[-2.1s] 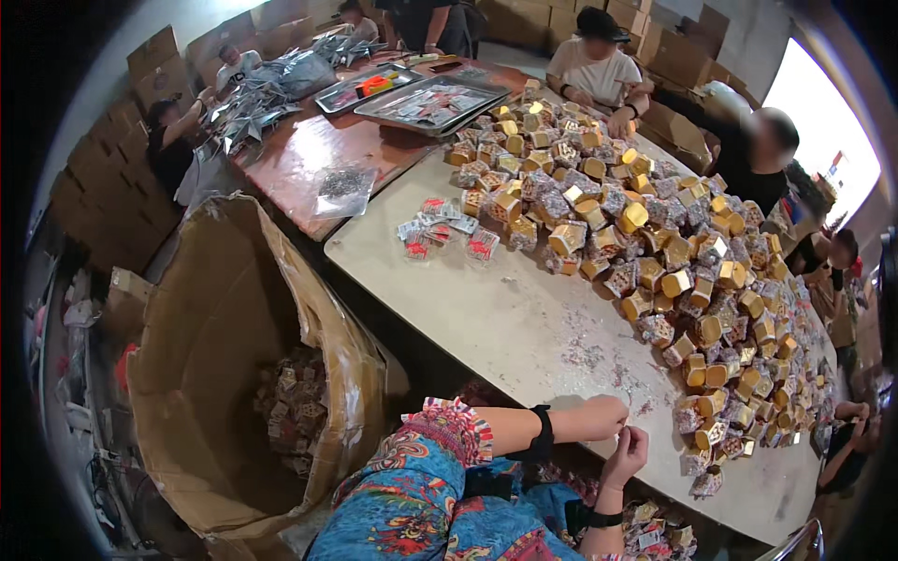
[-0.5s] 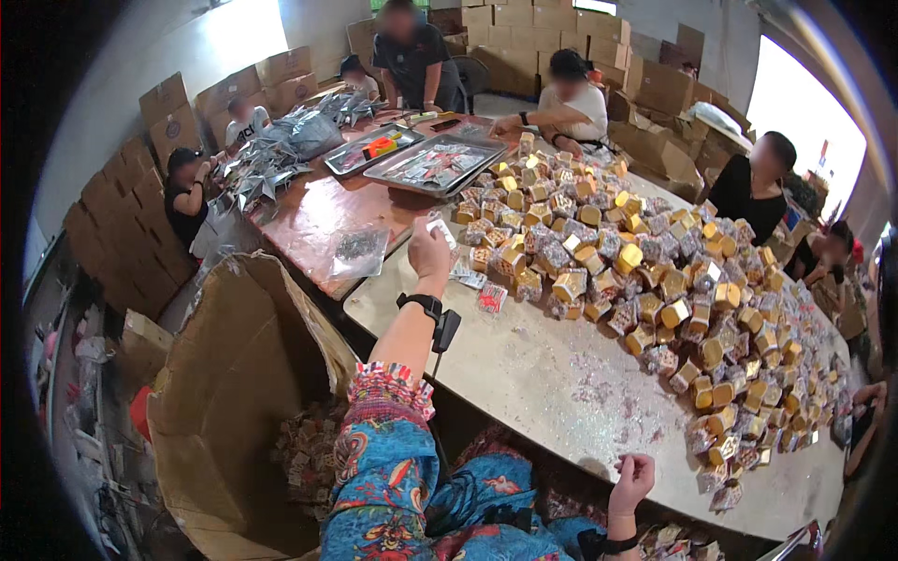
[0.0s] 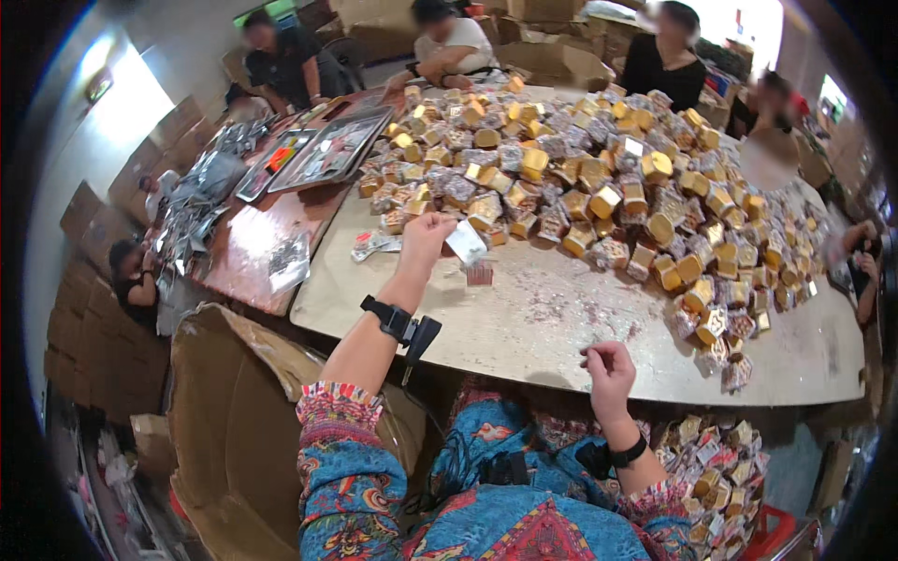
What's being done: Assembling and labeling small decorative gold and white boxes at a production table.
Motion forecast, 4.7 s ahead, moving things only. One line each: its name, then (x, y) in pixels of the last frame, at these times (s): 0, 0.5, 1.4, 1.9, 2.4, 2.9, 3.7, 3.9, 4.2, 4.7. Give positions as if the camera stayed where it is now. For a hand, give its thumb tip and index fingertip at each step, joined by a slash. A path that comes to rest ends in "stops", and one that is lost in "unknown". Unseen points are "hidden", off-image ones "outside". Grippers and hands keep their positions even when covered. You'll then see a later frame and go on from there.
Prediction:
bunch of red and white paper tags: (466, 244) (536, 296) (539, 307) (548, 299) (546, 329) (555, 340) hidden hidden hidden (556, 316)
left hand: (454, 221)/(455, 223) (526, 254)/(525, 262) (533, 261)/(533, 267) (537, 260)/(539, 268) (543, 289)/(541, 285) (547, 301)/(546, 301) (532, 309)/(531, 305) (518, 313)/(518, 313) (513, 325)/(514, 328) (523, 340)/(521, 345)
right hand: (590, 352)/(592, 351) (572, 288)/(573, 285) (554, 286)/(555, 284) (564, 275)/(562, 272) (561, 286)/(559, 286) (567, 295)/(567, 298) (541, 307)/(543, 309) (537, 321)/(540, 319) (532, 337)/(534, 332) (534, 350)/(538, 348)

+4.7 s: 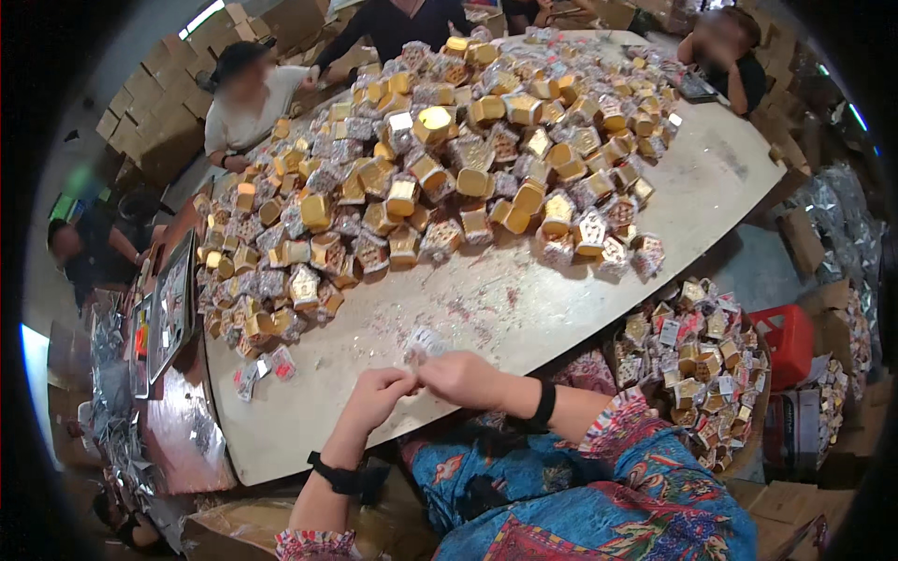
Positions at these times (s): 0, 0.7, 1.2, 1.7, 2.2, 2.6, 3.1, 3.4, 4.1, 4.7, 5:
bunch of red and white paper tags: (424, 345) (461, 350) (459, 362) (456, 361) (454, 362) (457, 365) (458, 355) (451, 349) (428, 345) (420, 365) (428, 365)
gold house-shaped box with glitter roof: hidden hidden hidden hidden hidden hidden hidden hidden (316, 353) (360, 319) (373, 317)
left hand: (413, 384)/(416, 387) (290, 286)/(278, 275) (307, 212)/(294, 201) (349, 234)/(335, 233) (316, 188)/(292, 161) (411, 211)/(388, 190) (386, 251)/(365, 215) (330, 366)/(309, 334) (325, 360)/(303, 348) (334, 316)/(363, 302) (347, 312)/(375, 302)
right hand: (429, 387)/(430, 382) (484, 351)/(482, 344) (481, 363)/(476, 354) (478, 362)/(471, 352) (478, 364)/(474, 355) (477, 365)/(473, 357) (479, 355)/(474, 348) (472, 344)/(470, 341) (435, 325)/(437, 323) (407, 325)/(408, 318) (407, 328)/(411, 323)

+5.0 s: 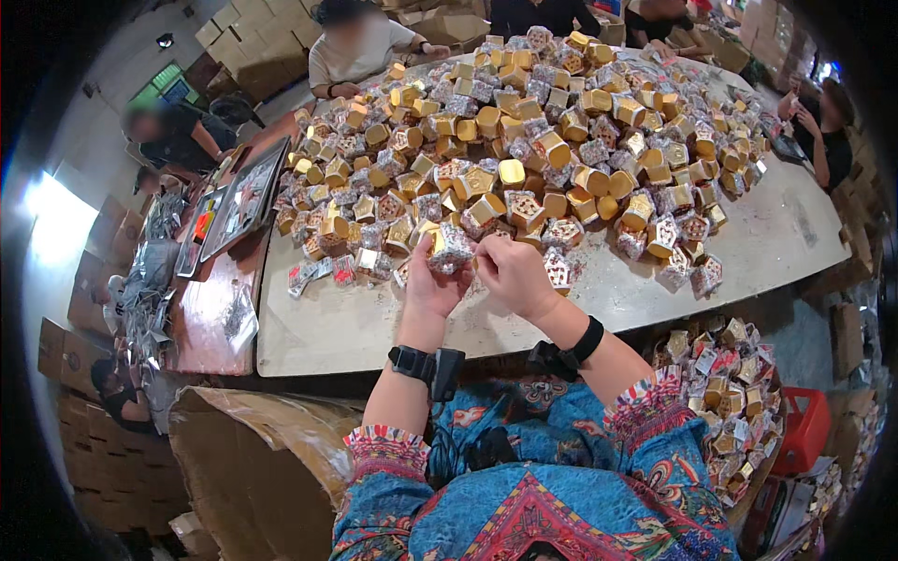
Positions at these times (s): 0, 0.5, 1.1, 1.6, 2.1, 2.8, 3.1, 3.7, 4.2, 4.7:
bunch of red and white paper tags: (488, 297) (480, 298) (494, 297) (506, 296) (494, 311) (496, 301) (473, 310) (489, 294) (484, 303) (525, 320)
gold house-shaped box with glitter roof: (448, 247) (448, 248) (447, 248) (446, 250) (454, 246) (462, 245) (454, 248) (420, 278) (476, 326) (476, 326)
left hand: (426, 234)/(454, 234) (428, 235)/(450, 236) (432, 237)/(445, 234) (429, 235)/(449, 237) (437, 231)/(454, 232) (438, 225)/(469, 227) (426, 226)/(458, 227) (396, 267)/(414, 268) (487, 289)/(480, 288) (524, 306)/(519, 294)
right hand: (480, 258)/(485, 255) (480, 263)/(484, 259) (481, 264)/(488, 260) (480, 268)/(481, 268) (477, 270)/(488, 270) (513, 303)/(493, 281) (494, 315)/(486, 311) (510, 287)/(510, 283) (497, 308)/(505, 300) (599, 321)/(595, 316)

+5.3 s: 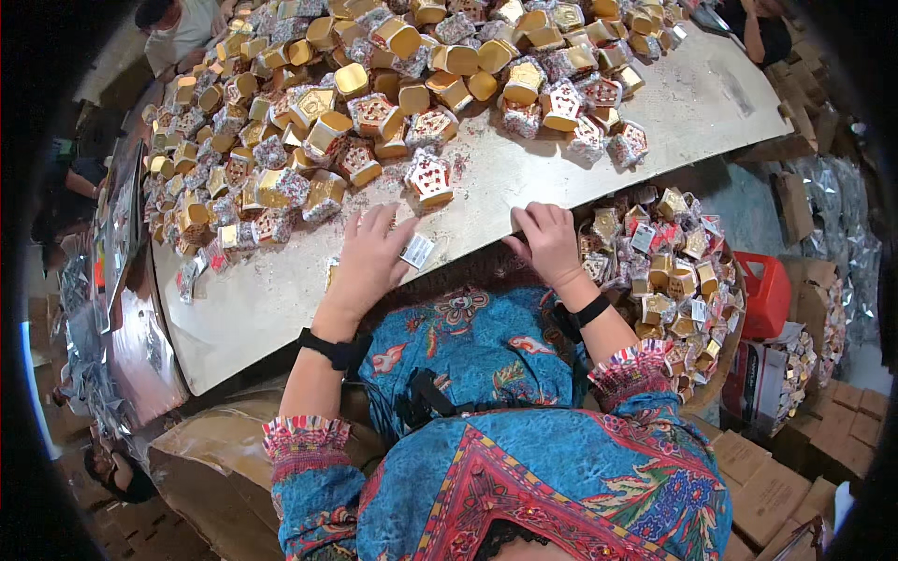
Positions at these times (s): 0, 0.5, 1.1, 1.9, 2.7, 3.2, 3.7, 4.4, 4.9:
bunch of red and white paper tags: (415, 251) (415, 251) (379, 216) (386, 228) (408, 253) hidden hidden (366, 241) (353, 236)
gold house-shaped box with glitter roof: (281, 188) (281, 188) (281, 188) (281, 188) (281, 188) (281, 188) (281, 188) (285, 187) (314, 206)
left hand: (402, 261)/(413, 220) (414, 278)/(425, 250) (411, 219)/(395, 182) (416, 239)/(400, 198) (396, 247)/(389, 244) (405, 249)/(405, 225) (405, 245)/(403, 244) (300, 199)/(283, 152) (338, 229)/(302, 186)
right hand: (512, 238)/(518, 212) (512, 254)/(511, 247) (461, 211)/(463, 209) (426, 208)/(426, 205) (421, 228)/(420, 225) (424, 239)/(426, 239) (420, 243)/(420, 239) (409, 241)/(410, 235) (358, 210)/(362, 205)

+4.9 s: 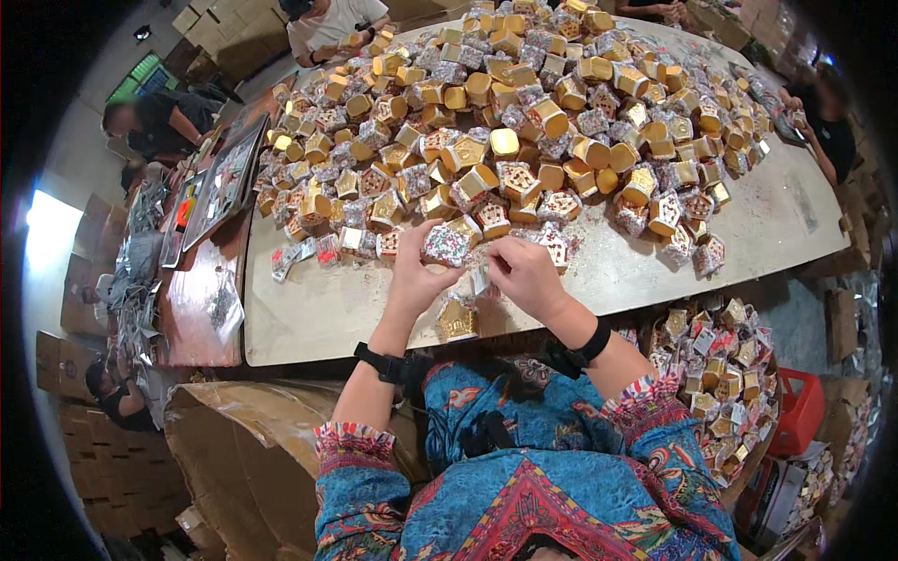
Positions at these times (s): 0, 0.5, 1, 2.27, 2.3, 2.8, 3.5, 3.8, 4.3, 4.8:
bunch of red and white paper tags: (481, 280) (479, 285) (479, 286) (487, 287) (487, 287) (482, 286) (487, 286) (488, 289) (496, 297) (478, 281)
gold house-shaped box with glitter roof: (449, 244) (456, 253) (455, 255) (466, 261) (466, 261) (464, 262) (456, 260) (463, 268) (474, 273) (409, 286)
left hand: (461, 271)/(440, 223) (469, 279)/(448, 227) (468, 280)/(446, 230) (472, 280)/(453, 233) (472, 280)/(453, 234) (473, 279)/(450, 234) (474, 283)/(442, 234) (476, 289)/(447, 241) (480, 293)/(458, 242) (418, 295)/(390, 261)
right hand: (489, 260)/(493, 257) (487, 265)/(490, 262) (489, 268)/(492, 264) (497, 272)/(499, 268) (497, 273)/(499, 268) (491, 272)/(498, 270) (493, 270)/(488, 270) (487, 272)/(489, 276) (494, 282)/(501, 284) (599, 308)/(612, 282)

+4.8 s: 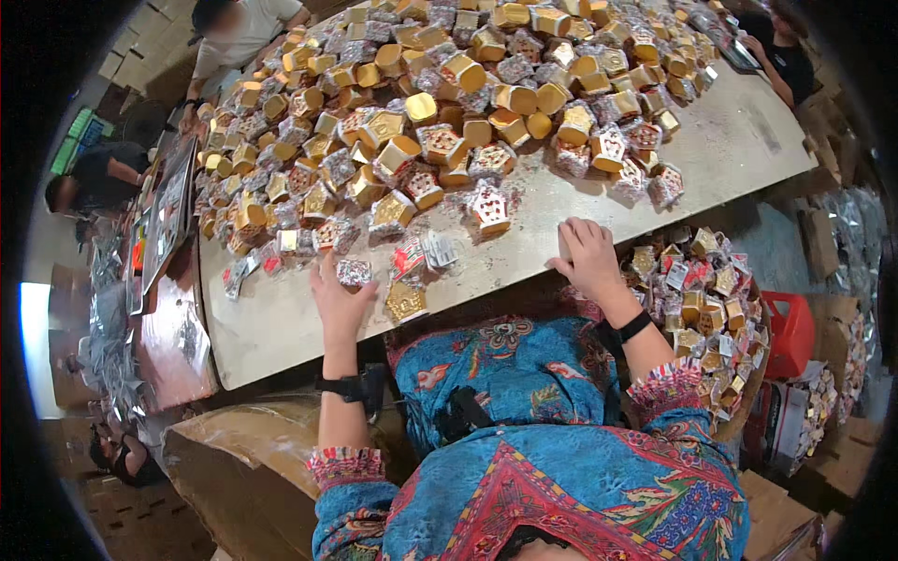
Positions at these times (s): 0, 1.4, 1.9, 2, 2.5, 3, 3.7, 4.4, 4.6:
bunch of red and white paper tags: (424, 254) (426, 230) (421, 225) (421, 228) (425, 234) (432, 244) (420, 240) stops
left hand: (366, 280)/(331, 252) (438, 247)/(423, 205) (437, 238)/(414, 198) (438, 236)/(413, 201) (440, 237)/(413, 212) (434, 235)/(408, 213) (421, 250)/(398, 225) (411, 253)/(387, 223) (417, 251)/(393, 218)
right hand: (556, 258)/(566, 229) (478, 223)/(476, 220) (462, 238)/(460, 234) (460, 239)/(460, 236) (457, 241)/(457, 237) (459, 241)/(456, 239) (460, 244)/(459, 241) (481, 229)/(479, 228) (473, 227)/(473, 223)

